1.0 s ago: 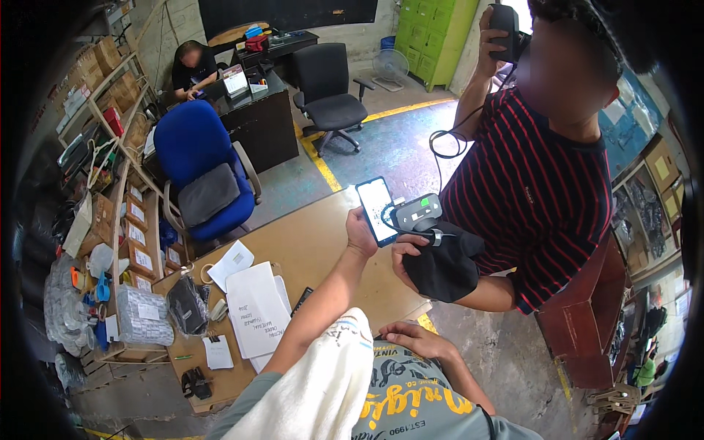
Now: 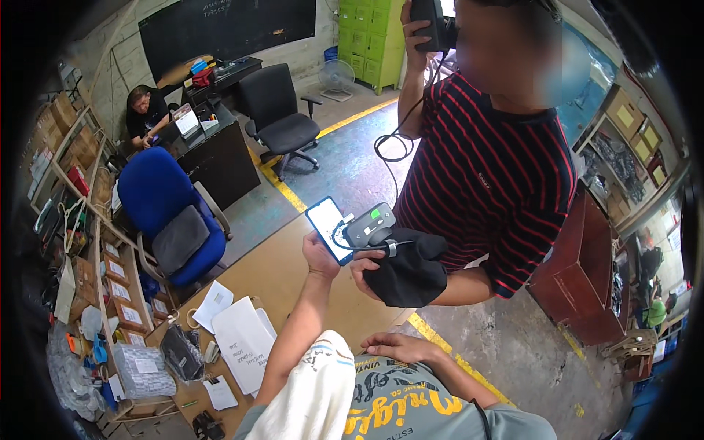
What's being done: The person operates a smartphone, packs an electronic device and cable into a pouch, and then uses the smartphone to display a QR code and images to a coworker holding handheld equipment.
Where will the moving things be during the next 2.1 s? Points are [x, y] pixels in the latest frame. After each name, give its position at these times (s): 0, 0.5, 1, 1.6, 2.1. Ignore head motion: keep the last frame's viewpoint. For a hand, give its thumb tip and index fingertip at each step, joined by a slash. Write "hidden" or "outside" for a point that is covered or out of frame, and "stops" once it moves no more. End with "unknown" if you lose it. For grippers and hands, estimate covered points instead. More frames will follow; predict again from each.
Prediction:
blue smartphone: [331, 230] [334, 229] [332, 231] [337, 231] [310, 291]
left hand: [319, 230]/[338, 211] [324, 229]/[344, 213] [322, 231]/[342, 215] [323, 233]/[342, 214] [292, 294]/[309, 272]

